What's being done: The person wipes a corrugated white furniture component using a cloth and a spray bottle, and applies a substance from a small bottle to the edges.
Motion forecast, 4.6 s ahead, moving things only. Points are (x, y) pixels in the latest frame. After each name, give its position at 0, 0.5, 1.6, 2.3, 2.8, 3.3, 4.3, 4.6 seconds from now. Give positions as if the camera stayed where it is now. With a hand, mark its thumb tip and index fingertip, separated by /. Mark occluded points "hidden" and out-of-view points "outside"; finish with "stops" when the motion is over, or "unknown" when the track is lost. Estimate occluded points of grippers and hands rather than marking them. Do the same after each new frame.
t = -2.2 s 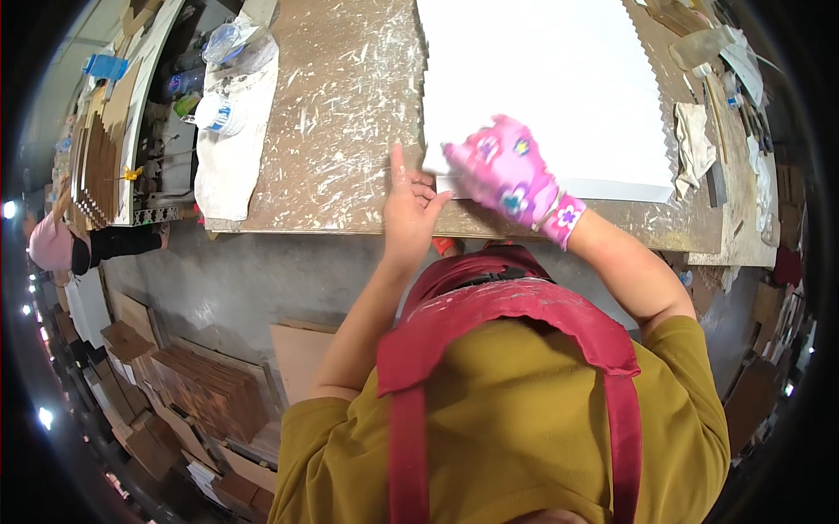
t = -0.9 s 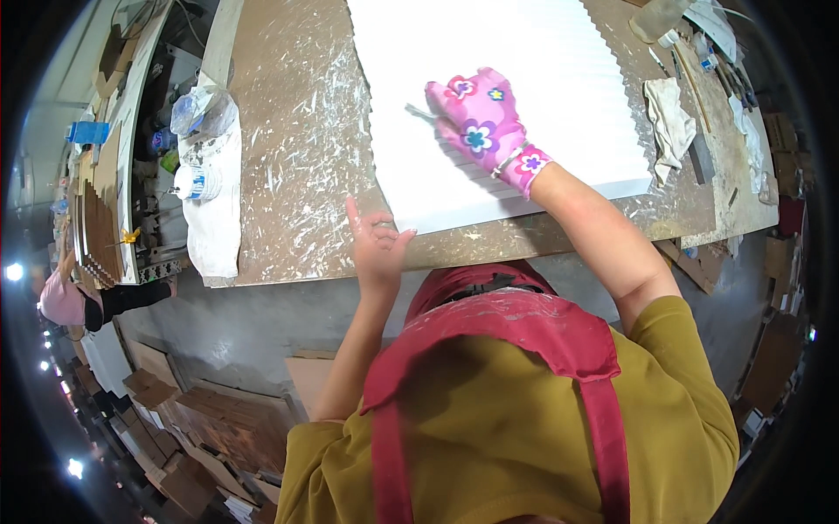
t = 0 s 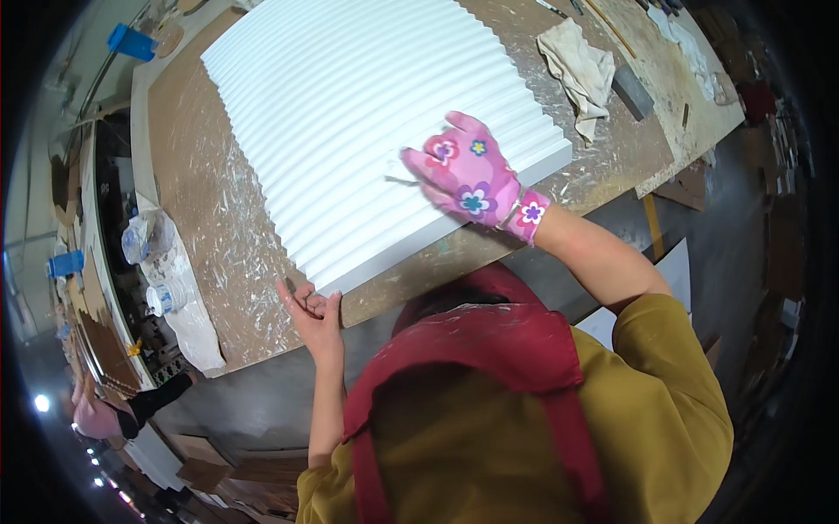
small white sanding pad: (404, 172) (560, 97) (527, 95) (543, 108) (530, 104) (559, 88) (273, 223) (267, 195)
left hand: (336, 298)/(279, 280) (440, 140)/(446, 130) (346, 233)/(343, 223) (403, 162)/(412, 157) (324, 352)/(311, 340) (344, 283)/(280, 258) (351, 283)/(287, 258) (326, 284)/(274, 256)
right hand: (433, 156)/(417, 124) (560, 132)/(575, 88) (535, 123)/(540, 78) (551, 137)/(561, 96) (540, 124)/(541, 92) (559, 111)/(558, 84) (300, 210)/(285, 202) (288, 197)/(277, 163)

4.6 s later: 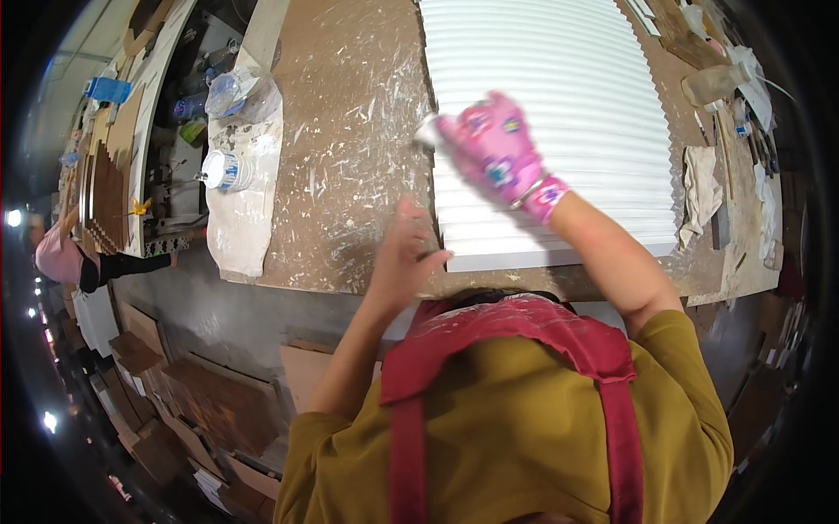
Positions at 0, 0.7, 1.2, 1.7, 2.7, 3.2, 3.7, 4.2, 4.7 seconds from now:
small white sanding pad: (430, 131) (486, 116) (640, 133) (652, 142) (433, 79) (452, 67) (642, 103) (651, 123) (678, 116)
left hand: (441, 248)/(399, 192) (395, 69)/(385, 52) (382, 71)/(375, 54) (374, 72)/(365, 55) (393, 63)/(373, 44) (390, 63)/(372, 45) (378, 62)/(362, 45) (368, 63)/(352, 48) (368, 65)/(354, 49)
right hand: (454, 147)/(457, 109) (497, 142)/(486, 115) (636, 146)/(637, 132) (669, 165)/(677, 145) (459, 99)/(445, 79) (471, 85)/(458, 66) (627, 104)/(622, 115) (665, 140)/(669, 126) (684, 133)/(690, 115)

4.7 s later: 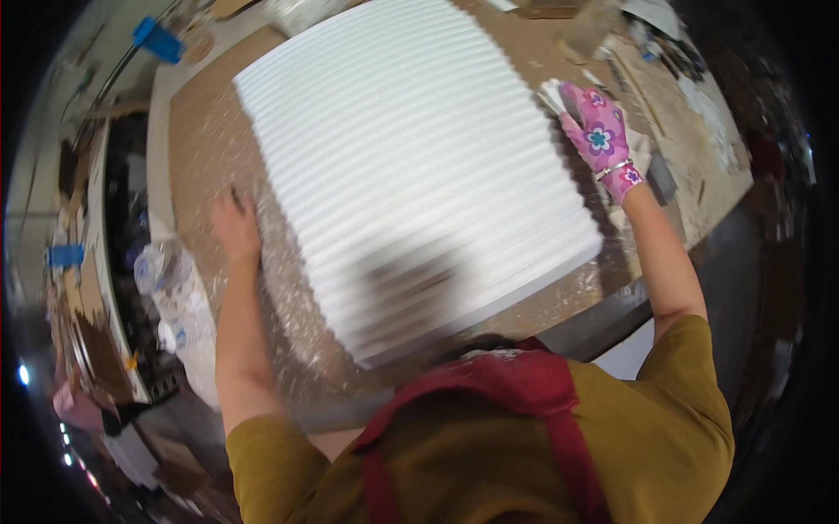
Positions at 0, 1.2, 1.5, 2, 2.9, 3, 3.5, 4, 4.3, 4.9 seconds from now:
small white sanding pad: (553, 96) (269, 179) (457, 86) (537, 78) (274, 156) (282, 147) (264, 152) (534, 47) (511, 54) (387, 99)
right hand: (566, 112)/(567, 86) (291, 176)/(281, 169) (460, 98)/(462, 84) (554, 95)/(549, 74) (278, 155)/(297, 149) (281, 153)/(297, 147) (282, 146)/(279, 143) (541, 60)/(538, 43) (524, 70)/(517, 53) (425, 92)/(408, 79)

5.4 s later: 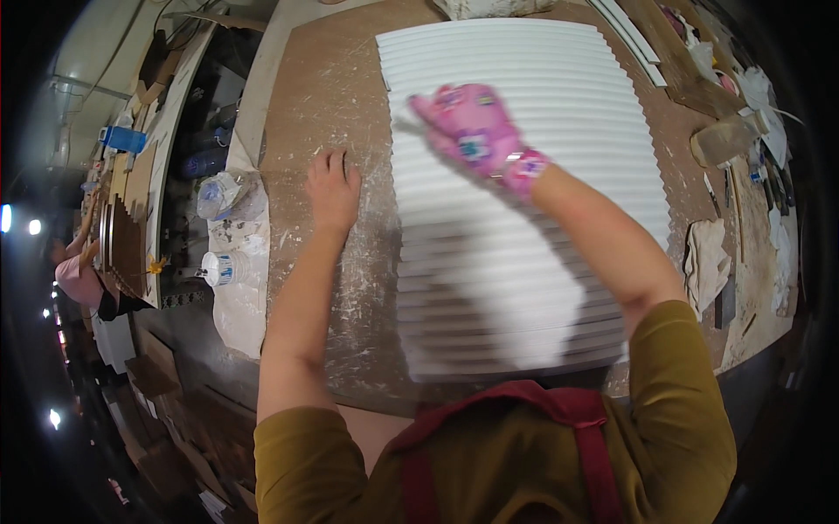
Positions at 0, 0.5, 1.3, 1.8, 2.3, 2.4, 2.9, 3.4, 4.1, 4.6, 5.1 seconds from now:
small white sanding pad: (410, 115) (405, 80) (646, 105) (539, 80) (392, 89) (402, 81) (381, 77) (447, 78) (649, 85) (483, 42) (386, 74)
left hand: (351, 168)/(340, 150) (353, 166)/(345, 147) (349, 168)/(341, 147) (349, 140)/(329, 119) (352, 140)/(335, 125) (352, 140)/(335, 125) (357, 139)/(339, 123) (345, 143)/(330, 127) stops
right hand: (440, 121)/(445, 111) (424, 97)/(418, 87) (649, 121)/(648, 103) (563, 96)/(558, 78) (412, 83)/(426, 79) (419, 89)/(425, 82) (407, 78)/(411, 75) (462, 86)/(466, 85) (643, 91)/(648, 86) (490, 48)/(503, 51) (405, 68)/(420, 67)

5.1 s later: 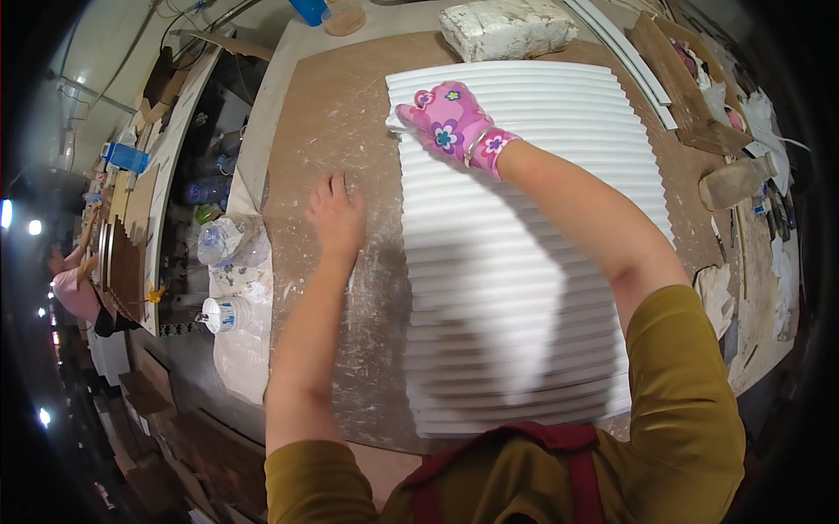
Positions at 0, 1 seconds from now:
small white sanding pad: (396, 119) (415, 80)
right hand: (417, 114)/(431, 112) (425, 85)/(426, 81)

